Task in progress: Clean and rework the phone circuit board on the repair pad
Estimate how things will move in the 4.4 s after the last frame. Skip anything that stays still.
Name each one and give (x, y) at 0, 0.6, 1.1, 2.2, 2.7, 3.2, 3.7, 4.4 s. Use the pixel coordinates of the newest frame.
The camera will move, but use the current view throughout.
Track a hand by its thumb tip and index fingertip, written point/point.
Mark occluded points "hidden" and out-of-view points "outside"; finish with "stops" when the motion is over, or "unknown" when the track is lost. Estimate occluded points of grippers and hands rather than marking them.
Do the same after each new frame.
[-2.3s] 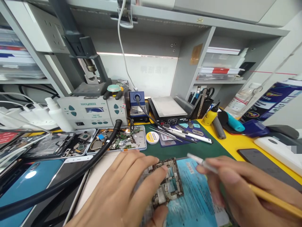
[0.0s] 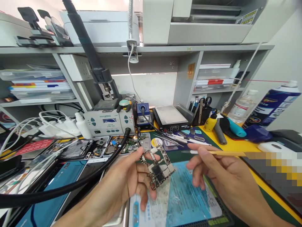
phone circuit board: (158, 166) (158, 186) (158, 186) stops
gold-handled precision knife: (217, 153) (196, 158) (184, 159) (187, 168) stops
left hand: (148, 148)/(159, 162) (154, 178)/(148, 174) (147, 202)/(147, 175) (144, 198)/(153, 175) (144, 199)/(149, 178) stops
right hand: (196, 150)/(187, 149) (175, 168)/(179, 176) (160, 184)/(169, 184) (163, 178)/(170, 187) (161, 177)/(169, 187) (160, 177)/(170, 186) (161, 179)/(169, 188) (161, 185)/(169, 191)

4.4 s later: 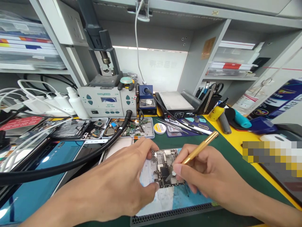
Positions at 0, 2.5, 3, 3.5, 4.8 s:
phone circuit board: (168, 168) (168, 167) (172, 172) stops
gold-handled precision knife: (194, 154) (223, 178) stops
blue spray can with red straw: (277, 100) outside hidden hidden outside
left hand: (152, 183)/(153, 163) (157, 187)/(156, 148) (164, 196)/(162, 157) (122, 108)/(120, 110) (94, 94)/(94, 101)
right hand: (170, 169)/(179, 176) outside unknown

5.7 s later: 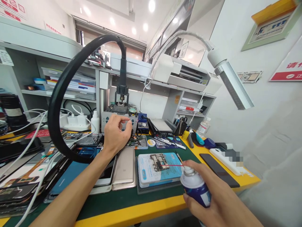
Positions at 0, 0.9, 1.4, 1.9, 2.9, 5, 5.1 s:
blue spray can with red straw: (196, 190) (193, 186) (194, 184) (195, 188) (198, 191) (217, 130) (216, 129)
right hand: (192, 189)/(181, 165) (187, 184)/(178, 161) (188, 182)/(179, 158) (190, 188)/(179, 162) (197, 195)/(184, 162) (219, 121)/(220, 119) (218, 122)/(219, 119)

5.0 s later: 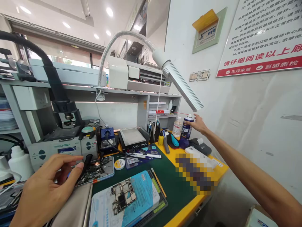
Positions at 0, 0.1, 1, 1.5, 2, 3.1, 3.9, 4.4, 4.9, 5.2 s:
white and black toothbrush: (150, 155) (150, 155) (158, 142) (141, 183) (141, 182) (141, 179) (137, 185) (143, 185) (149, 184) (142, 187)
right hand: (186, 119)/(187, 117) (186, 121)/(187, 118) (163, 148)/(162, 152) (149, 173)/(151, 177) (148, 176)/(148, 178) (148, 174)/(148, 176) (146, 179)/(146, 183) (151, 180)/(150, 184) (155, 180)/(153, 182) (149, 182)/(150, 188)

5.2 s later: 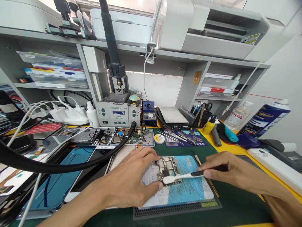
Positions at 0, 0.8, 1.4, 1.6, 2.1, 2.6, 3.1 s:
left hand: (160, 184)/(162, 163) (161, 187)/(163, 161) (159, 187)/(163, 164) (164, 193)/(162, 163) (162, 191)/(162, 162) (158, 190)/(164, 162) (156, 187)/(164, 163)
right hand: (202, 173)/(199, 179) (208, 176)/(201, 178) (209, 175)/(203, 177) (199, 176)/(194, 181) (201, 176)/(194, 177) (211, 177)/(202, 177) (210, 178)/(200, 177)

